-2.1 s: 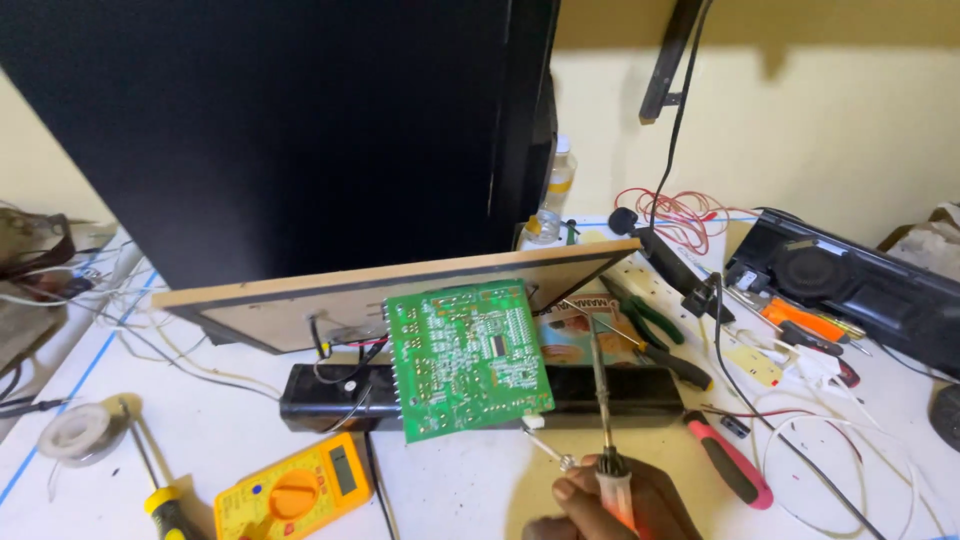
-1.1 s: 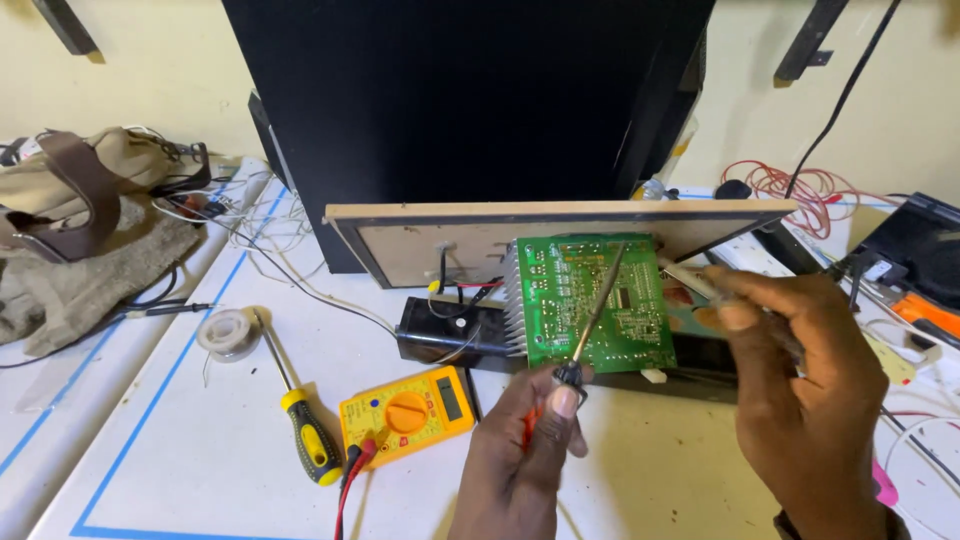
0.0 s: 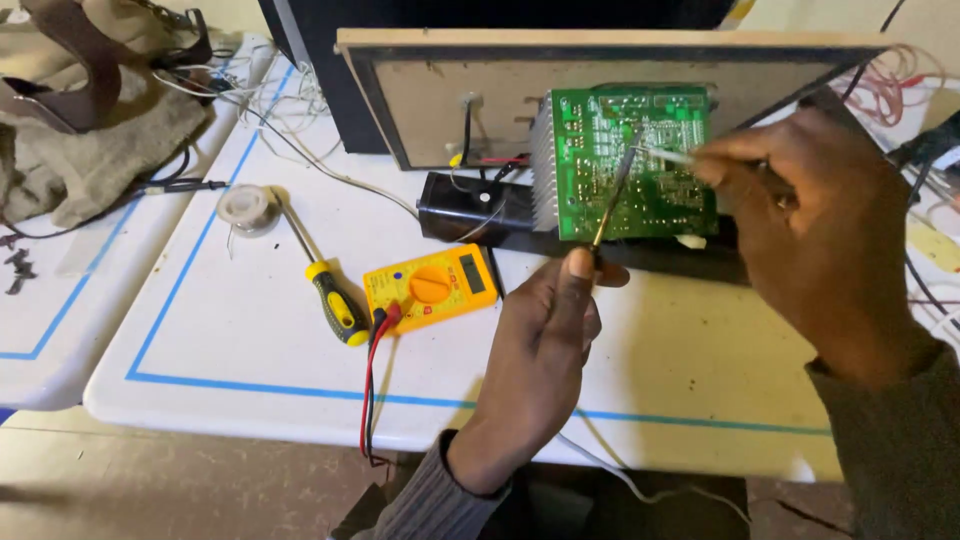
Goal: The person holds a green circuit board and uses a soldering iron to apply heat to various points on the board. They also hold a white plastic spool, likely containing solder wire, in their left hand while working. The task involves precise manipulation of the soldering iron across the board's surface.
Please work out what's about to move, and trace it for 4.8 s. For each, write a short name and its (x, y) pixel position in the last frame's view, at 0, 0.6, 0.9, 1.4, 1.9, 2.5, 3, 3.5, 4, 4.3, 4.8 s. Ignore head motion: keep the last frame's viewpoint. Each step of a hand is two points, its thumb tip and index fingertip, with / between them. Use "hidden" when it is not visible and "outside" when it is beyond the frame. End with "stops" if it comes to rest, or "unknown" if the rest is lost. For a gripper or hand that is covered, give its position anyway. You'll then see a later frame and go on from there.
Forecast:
soldering iron with orange light: (590, 258) (589, 302) (582, 320) (588, 325) (593, 315) (596, 327) (590, 341) (584, 335) (584, 330) (616, 331) (764, 318)
small clear-handled tester screwdriver: (705, 162) (755, 167) (750, 187) (759, 191) (770, 181) (750, 194) (772, 192) (748, 191) (861, 199) (875, 165) (875, 165)
left hand: (575, 255)/(627, 287) (581, 312)/(623, 328) (576, 337)/(607, 341) (583, 342)/(614, 350) (587, 326)/(625, 341) (589, 331)/(629, 351) (622, 356)/(585, 357) (611, 350)/(597, 355) (576, 351)/(598, 315) (614, 370)/(605, 310) (565, 409)/(573, 342)
right hand: (706, 160)/(711, 159) (767, 155)/(753, 161) (766, 167)/(772, 186) (768, 165)/(775, 181) (757, 176)/(769, 171) (705, 220)/(711, 217) (723, 226)/(726, 222) (699, 230)/(706, 215) (869, 209)/(855, 196) (777, 278)/(785, 256) (728, 376)/(724, 354)

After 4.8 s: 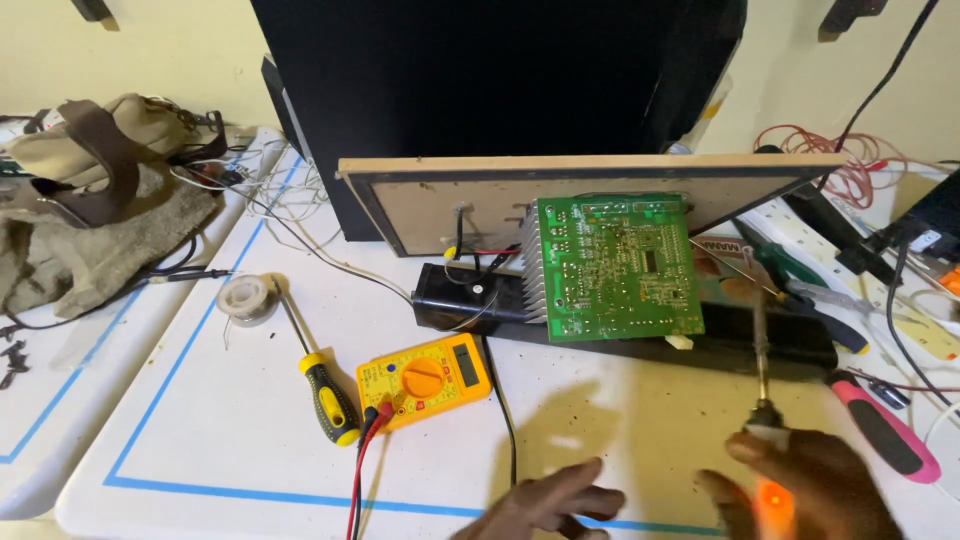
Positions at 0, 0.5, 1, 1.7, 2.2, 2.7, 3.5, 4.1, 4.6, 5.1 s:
soldering iron with orange light: (765, 420) (883, 327) (781, 316) (776, 316) (773, 320) (760, 327) (756, 334) (761, 331) (764, 340) (759, 344)
white solder wire spool: (247, 299) (246, 299) (256, 302) (175, 294) (500, 243) (518, 253) (510, 250) (512, 254) stops
left hand: (564, 531)/(570, 453) (242, 327)/(202, 284) (277, 310)/(250, 296) (224, 280)/(168, 292) (560, 239)/(529, 220) (556, 270)/(517, 231) (559, 263)/(544, 241) (562, 268)/(544, 243) stops
right hand: (735, 482)/(727, 460) (906, 363)/(896, 320) (839, 314)/(817, 320) (832, 316)/(815, 329) (835, 318)/(821, 328) (822, 327)/(808, 331) (816, 347)/(793, 331) (818, 338)/(792, 324) (825, 347)/(789, 330) (816, 348)/(796, 341)

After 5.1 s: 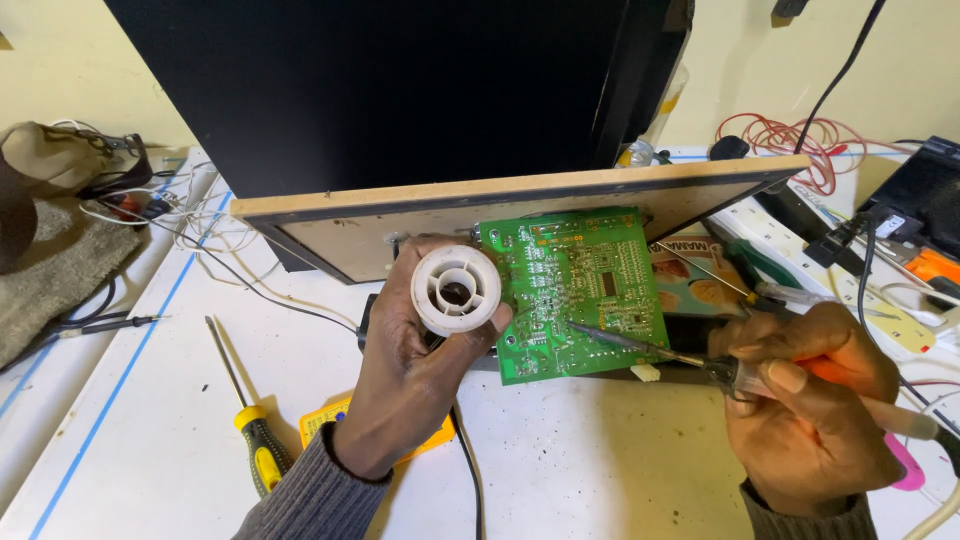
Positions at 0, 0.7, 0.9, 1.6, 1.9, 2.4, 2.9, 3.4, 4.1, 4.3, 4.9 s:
soldering iron with orange light: (726, 372) (719, 359) (625, 381) (753, 362) (704, 433) (692, 424) stops
white solder wire spool: (456, 291) (440, 333) (479, 378) (442, 321) (441, 314) stops
left hand: (507, 310)/(483, 276) (493, 378)/(474, 308) (522, 432)/(505, 350) (494, 343)/(470, 306) (501, 330)/(473, 297) (499, 330)/(473, 294) (497, 339)/(471, 296) (501, 335)/(473, 296) (494, 345)/(473, 300) (494, 343)/(473, 299) (500, 335)/(472, 294)
right hand: (787, 377)/(765, 366) (702, 426)/(736, 363) (567, 464)/(638, 369) (742, 421)/(790, 355) (733, 456)/(732, 418) (730, 436)/(727, 436) (734, 424)/(729, 428) (729, 430)/(725, 430) (732, 432)/(734, 448) stops

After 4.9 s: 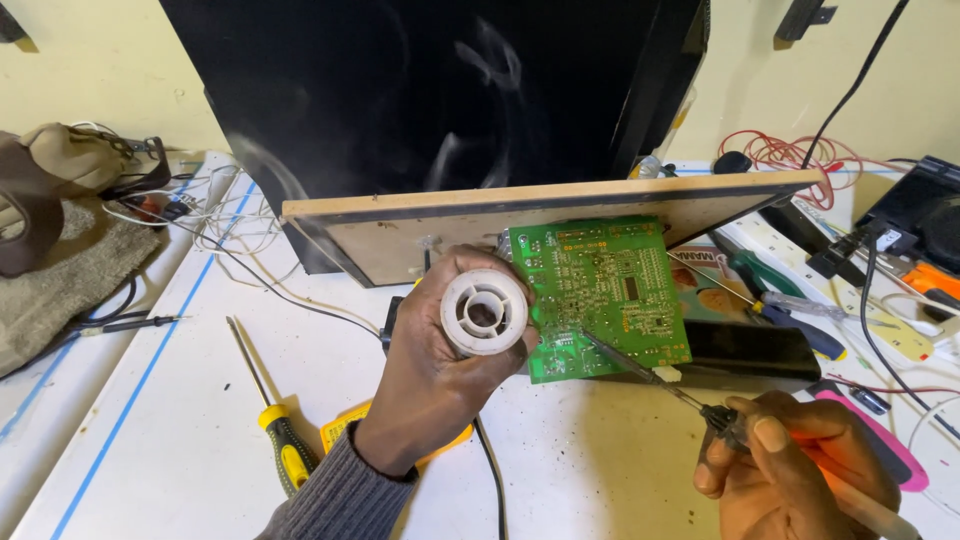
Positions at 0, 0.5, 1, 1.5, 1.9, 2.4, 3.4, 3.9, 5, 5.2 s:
soldering iron with orange light: (722, 420) (722, 428) (716, 436) (734, 444) (728, 441) (718, 448) (719, 443) (725, 436) (713, 429) (706, 430)
white solder wire spool: (483, 312) (483, 312) (486, 315) (507, 337) (505, 333) (498, 330) (493, 326) stops
left hand: (540, 335)/(514, 296) (539, 335)/(515, 297) (541, 342)/(518, 297) (561, 353)/(539, 323) (555, 345)/(535, 323) (553, 344)/(531, 318) (548, 340)/(522, 312) (547, 341)/(525, 306) stops
right hand: (761, 429)/(759, 445) (763, 432)/(766, 457) (751, 441)/(743, 448) (768, 456)/(759, 448) (768, 447)/(753, 451) (743, 464)/(739, 448) (743, 455)/(741, 442) (750, 447)/(747, 440) (739, 440)/(739, 432) (726, 441)/(731, 432)

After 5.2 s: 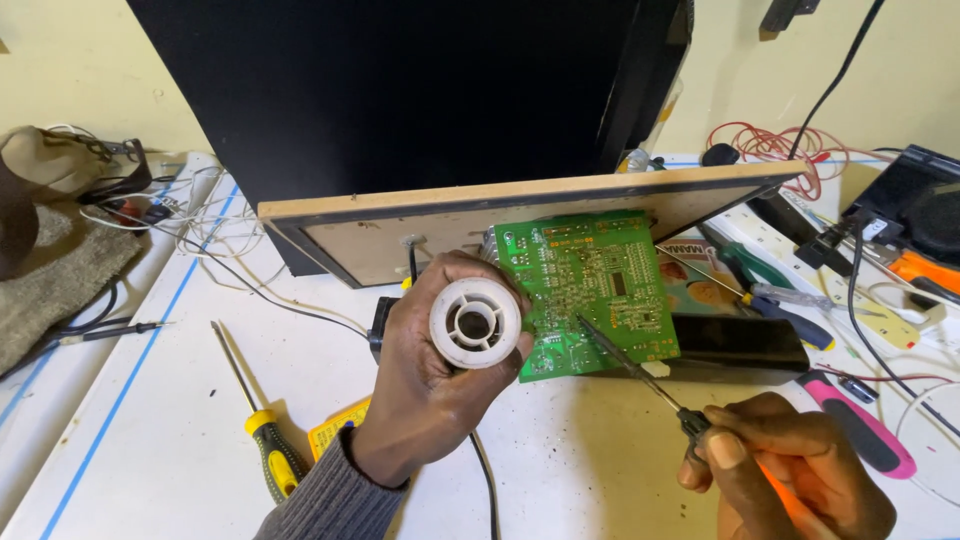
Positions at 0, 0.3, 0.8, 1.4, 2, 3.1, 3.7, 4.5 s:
soldering iron with orange light: (694, 424) (693, 430) (714, 438) (703, 446) (671, 462) (711, 439) (727, 435) (673, 396)
white solder wire spool: (474, 324) (474, 324) (496, 334) (517, 341) (515, 341) (506, 338) (443, 306) (425, 302)
left hand: (532, 340)/(506, 303) (535, 337)/(508, 304) (547, 349)/(525, 315) (551, 355)/(540, 320) (550, 354)/(538, 319) (547, 355)/(530, 318) (504, 319)/(472, 285) (483, 311)/(459, 276)
right hand: (714, 436)/(719, 426) (711, 450)/(720, 424) (734, 452)/(736, 432) (712, 465)/(722, 441) (667, 487)/(661, 452) (726, 459)/(731, 435) (747, 452)/(753, 430) (707, 418)/(715, 415)

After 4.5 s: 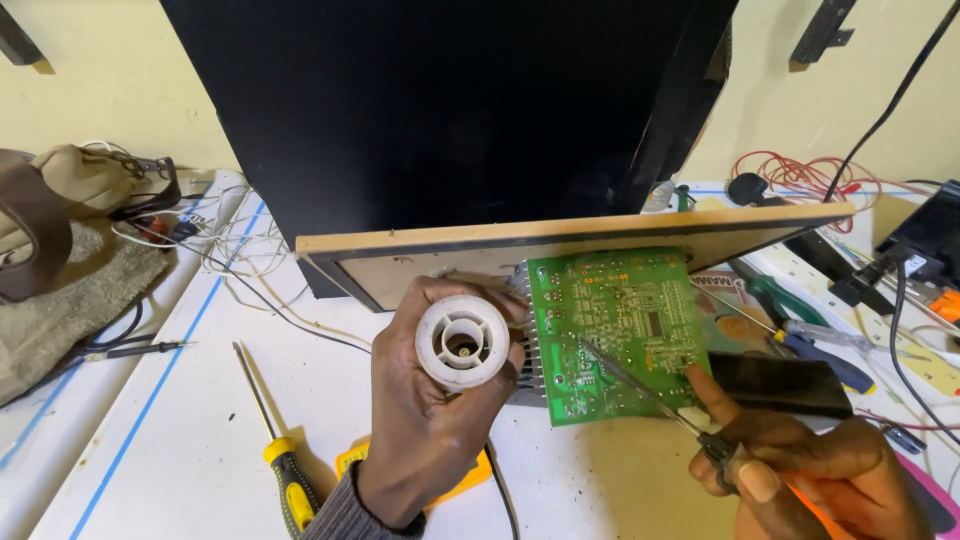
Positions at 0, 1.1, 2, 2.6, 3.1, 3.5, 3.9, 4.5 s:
soldering iron with orange light: (717, 449) (697, 462) (667, 475) (674, 462) (683, 454) (693, 446) (698, 448) (695, 458)
white solder wire spool: (462, 342) (482, 346) (472, 345) stops
right hand: (756, 475)/(765, 472) (725, 452)/outside (676, 474)/(661, 519) (709, 476)/(747, 515) (709, 477)/(718, 480) (719, 467)/(733, 467) (734, 470)/(751, 478) (737, 472)/(746, 489)

